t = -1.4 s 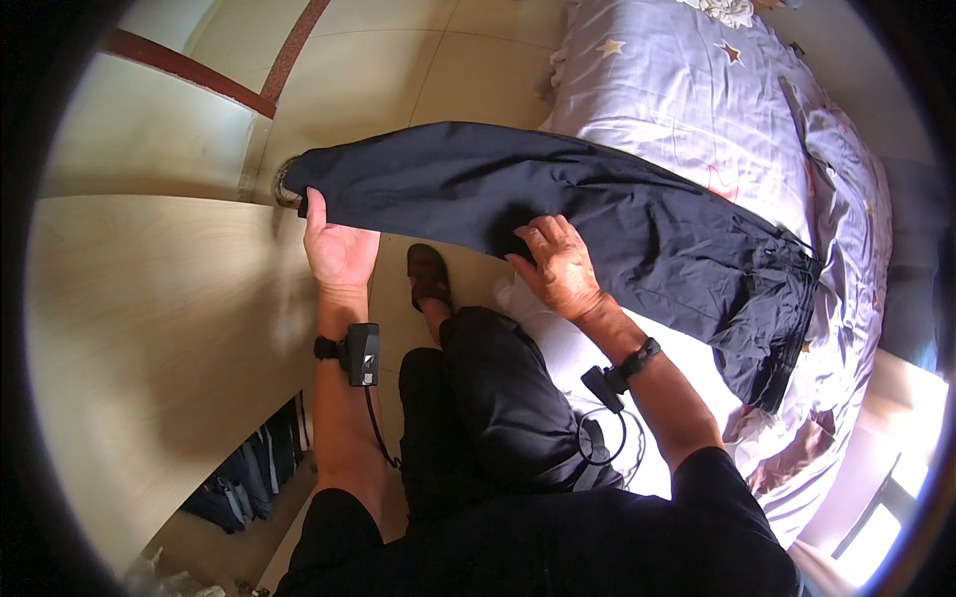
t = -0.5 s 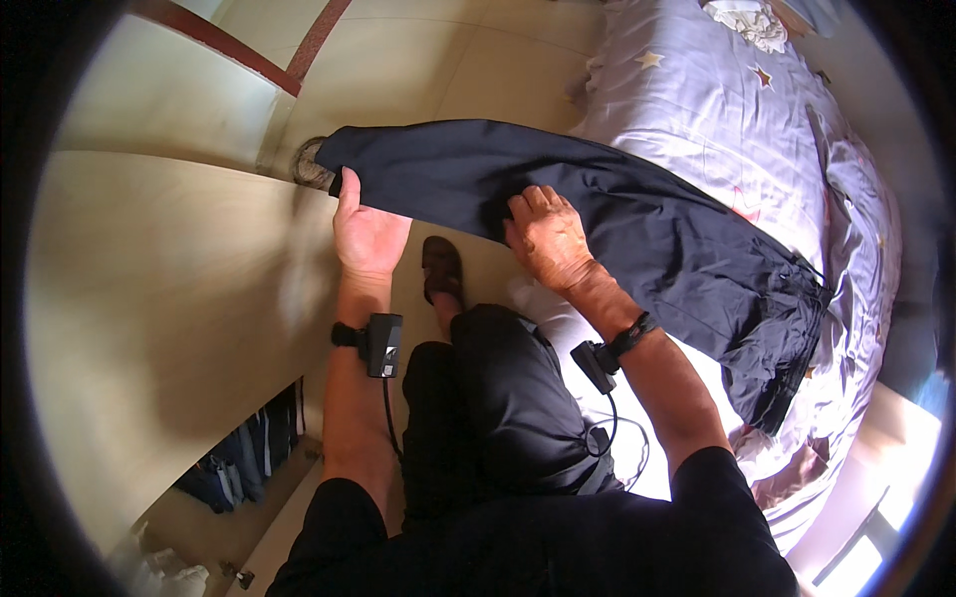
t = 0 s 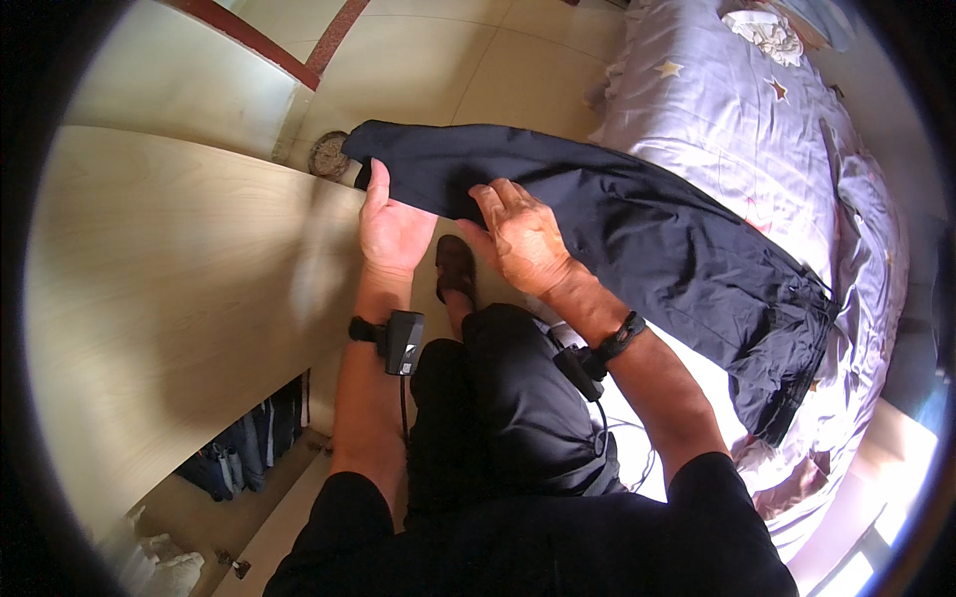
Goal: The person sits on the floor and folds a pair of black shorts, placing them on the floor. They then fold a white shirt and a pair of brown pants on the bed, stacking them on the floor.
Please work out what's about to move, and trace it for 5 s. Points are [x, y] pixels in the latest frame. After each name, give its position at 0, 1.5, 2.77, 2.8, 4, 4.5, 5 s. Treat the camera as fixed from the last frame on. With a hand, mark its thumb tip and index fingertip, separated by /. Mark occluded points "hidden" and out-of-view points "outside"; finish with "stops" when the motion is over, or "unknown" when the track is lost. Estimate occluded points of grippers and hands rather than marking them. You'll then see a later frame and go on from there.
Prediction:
black pants: [620, 231] [622, 229] [716, 291] [718, 292] [700, 298] [704, 299] [695, 302]
left hand: [372, 159]/[415, 129] [381, 174]/[419, 175] [597, 229]/[567, 208] [589, 226]/[556, 210] [515, 223]/[500, 211] [515, 240]/[532, 233] [536, 212]/[520, 210]
right hand: [469, 225]/[478, 198] [427, 247]/[421, 207] [642, 245]/[617, 215] [639, 245]/[613, 215] [664, 283]/[693, 257] unknown

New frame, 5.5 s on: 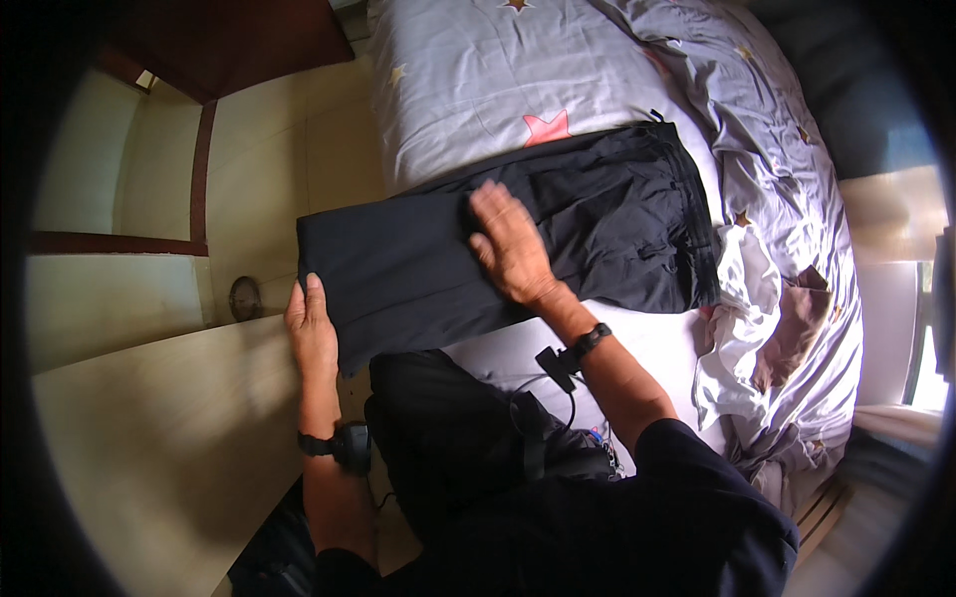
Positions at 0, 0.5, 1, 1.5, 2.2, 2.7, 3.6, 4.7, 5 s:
black pants: [523, 239] [621, 300] [643, 235] [641, 238] [568, 274] [539, 276] [516, 363] outside [219, 584]
left hand: [311, 275]/[320, 267] [347, 240]/[349, 214] [585, 275]/[554, 240] [552, 272]/[519, 255] [462, 292]/[451, 286] [491, 335]/[472, 319] [445, 364]/[437, 346] outside [208, 561]/[202, 575]
right hand: [476, 240]/[479, 196] [474, 256]/[475, 223] [604, 252]/[582, 240] [573, 267]/[542, 262] [607, 274]/[596, 267] [592, 224]/[586, 223] [594, 238]/[576, 215] [288, 578]/[258, 552] [259, 532]/[248, 506]

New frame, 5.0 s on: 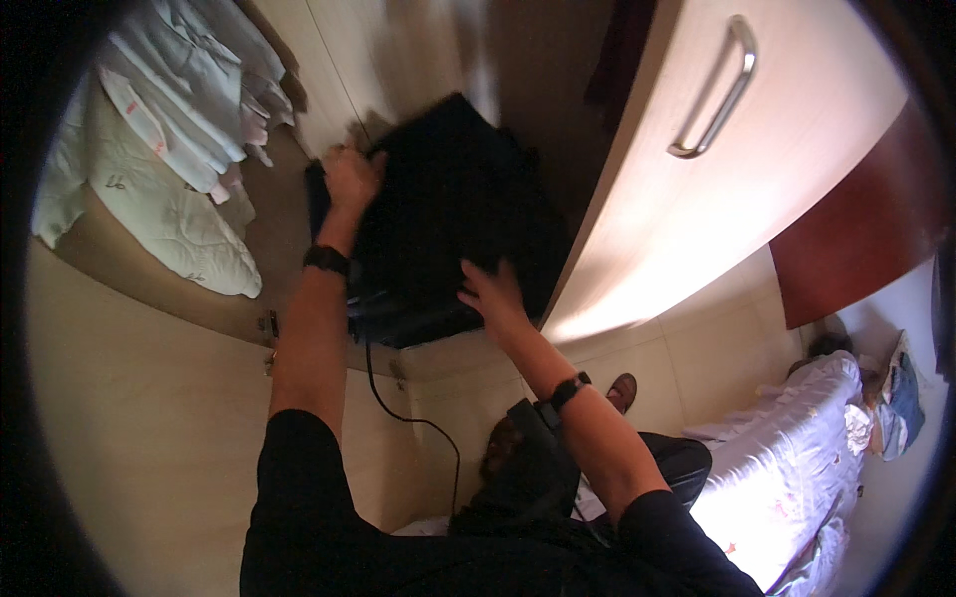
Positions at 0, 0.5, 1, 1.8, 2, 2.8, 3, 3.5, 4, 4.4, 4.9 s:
black pants: [448, 201] [628, 591] stops
white shirt: hidden hidden hidden outside outside outside outside [647, 567] [649, 517] outside outside
brown pants: outside outside outside outside outside outside outside outside outside outside [717, 587]
left hand: [381, 157]/[356, 137] [462, 288]/[458, 239] [438, 265]/[449, 240] [448, 334]/[452, 300] [495, 339]/[504, 306] [597, 552]/[630, 542] [587, 566]/[614, 570] [674, 420]/[682, 414] [725, 395]/[736, 383] outside outside
right hand: [458, 268]/[474, 254] [552, 419]/[545, 406] [669, 493]/[667, 478] outside outside [582, 596]/[587, 581] outside/[646, 594] outside outside outside outside

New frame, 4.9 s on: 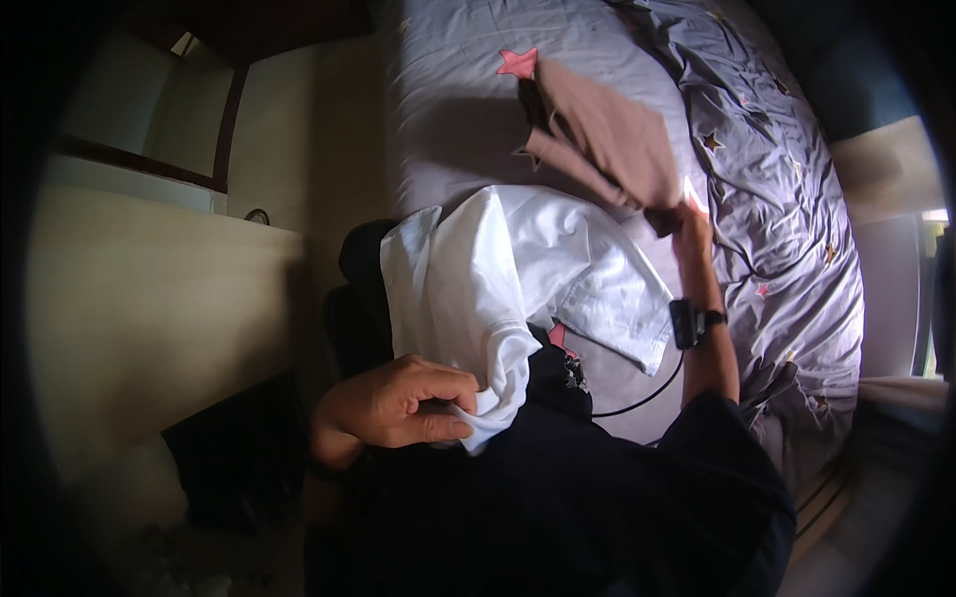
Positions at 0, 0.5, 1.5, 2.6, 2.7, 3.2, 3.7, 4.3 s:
white shirt: [508, 276] [484, 283] [376, 276] [455, 326] [457, 326] [446, 315] [455, 299] [449, 304]
brown pants: [605, 142] [541, 167] stops
left hand: [469, 436]/[461, 423] [503, 448]/[529, 412] [186, 320]/[187, 303] [351, 399]/[345, 390] [342, 368]/[331, 351] [316, 325]/[306, 318] [364, 379]/[367, 374] [361, 381]/[343, 366]
right hand: [677, 202]/[665, 195] [536, 312]/[510, 269] [631, 178]/[617, 167] [539, 215]/[534, 185] [536, 222]/[528, 195] [564, 141]/[564, 134] [595, 289]/[589, 287] [523, 243]/[518, 202]

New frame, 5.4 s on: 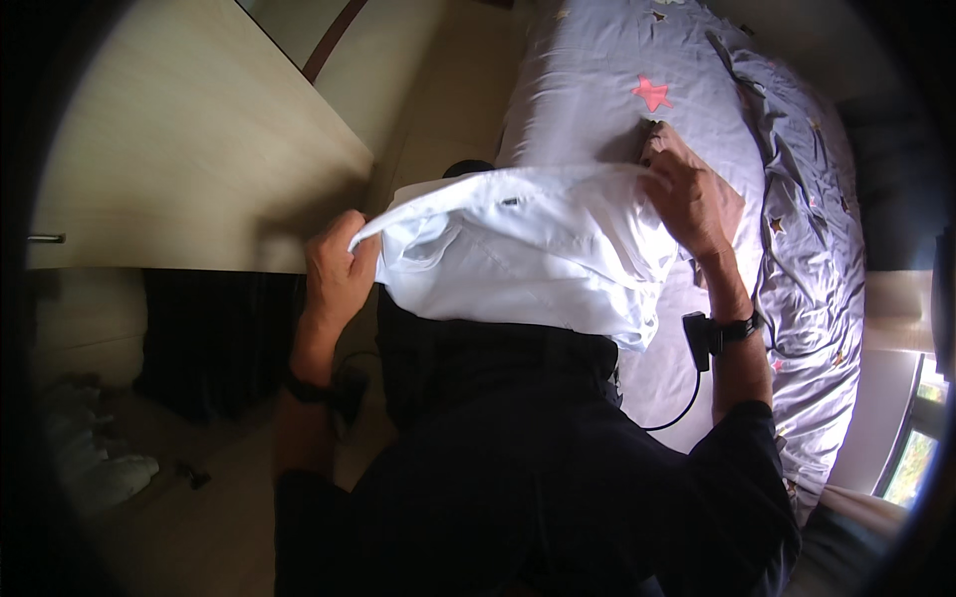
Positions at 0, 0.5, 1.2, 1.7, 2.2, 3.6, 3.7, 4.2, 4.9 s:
white shirt: [530, 246] [581, 172] [606, 187] [554, 243] [510, 249] [498, 284] [517, 284] [498, 282] [493, 274]
left hand: [370, 230]/[363, 235] [355, 92]/[371, 52] [440, 193]/[486, 176] [513, 128]/[487, 117] [452, 156]/[433, 152] [346, 273]/[337, 273] [392, 301]/[384, 306] [398, 308]/[377, 290] [384, 293]/[368, 294]
right hand: [646, 180]/[649, 174] [753, 10]/[756, 11] outside [502, 64]/[502, 42] [466, 136]/[473, 114] [700, 226]/[686, 217] [664, 267]/[653, 262] [534, 266]/[525, 244] [463, 286]/[448, 268]

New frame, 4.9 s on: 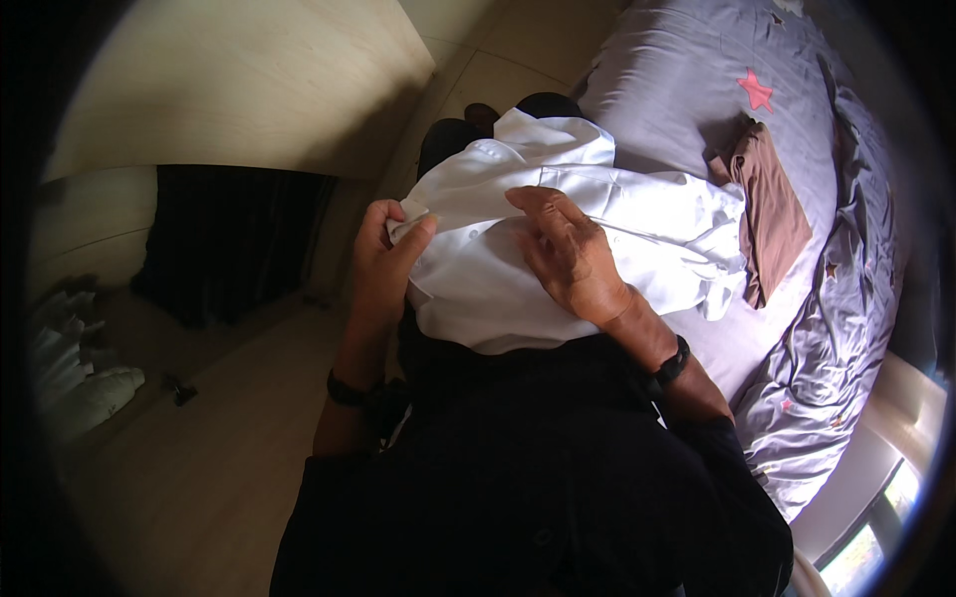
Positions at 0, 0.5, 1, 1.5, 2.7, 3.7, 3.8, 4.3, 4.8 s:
left hand: [430, 223]/[409, 219] [445, 230]/[416, 210] [443, 236]/[437, 218] [454, 233]/[454, 228] [478, 261]/[480, 245] [474, 245]/[485, 237] stops
right hand: [525, 237]/[514, 213] [505, 265]/[493, 246] [491, 282]/[491, 271] [491, 271]/[494, 262] [494, 246]/[492, 252] stops

